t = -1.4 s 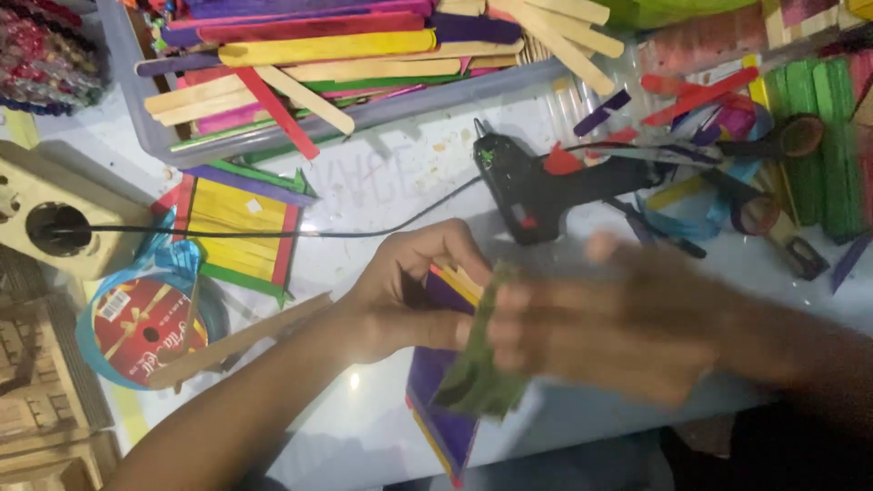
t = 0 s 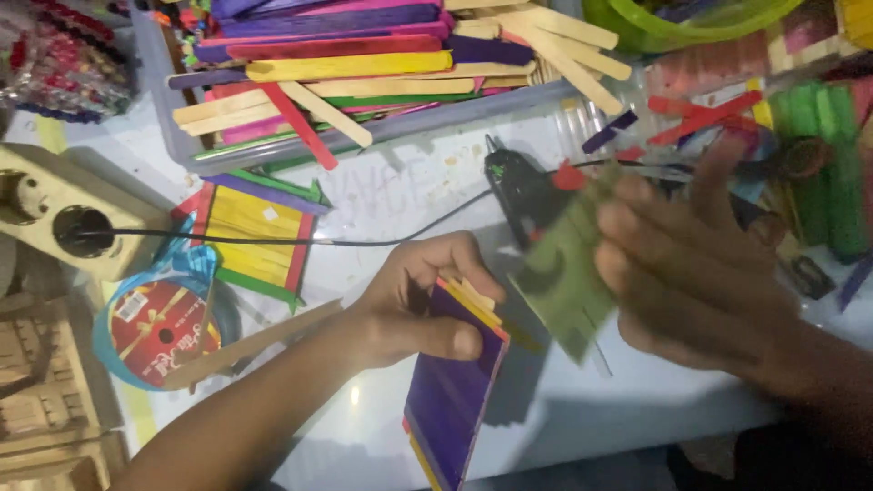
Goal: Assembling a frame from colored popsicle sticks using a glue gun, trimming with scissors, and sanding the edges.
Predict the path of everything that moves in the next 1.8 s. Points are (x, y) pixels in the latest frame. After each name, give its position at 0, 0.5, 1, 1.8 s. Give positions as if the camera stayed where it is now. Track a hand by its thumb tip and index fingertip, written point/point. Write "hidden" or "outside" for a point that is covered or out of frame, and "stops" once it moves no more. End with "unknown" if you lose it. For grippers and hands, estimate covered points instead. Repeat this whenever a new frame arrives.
purple popsicle stick panel: (454, 382) (441, 382) (481, 324) (549, 276)
green sandpaper piece: (573, 273) (474, 395) (604, 283) hidden
left hand: (473, 343)/(486, 303) (475, 348)/(483, 306) (452, 268)/(429, 239) (500, 282)/(498, 232)
right hand: (632, 214)/(605, 232) (518, 353)/(500, 368) (653, 313)/(627, 245) (619, 238)/(607, 205)

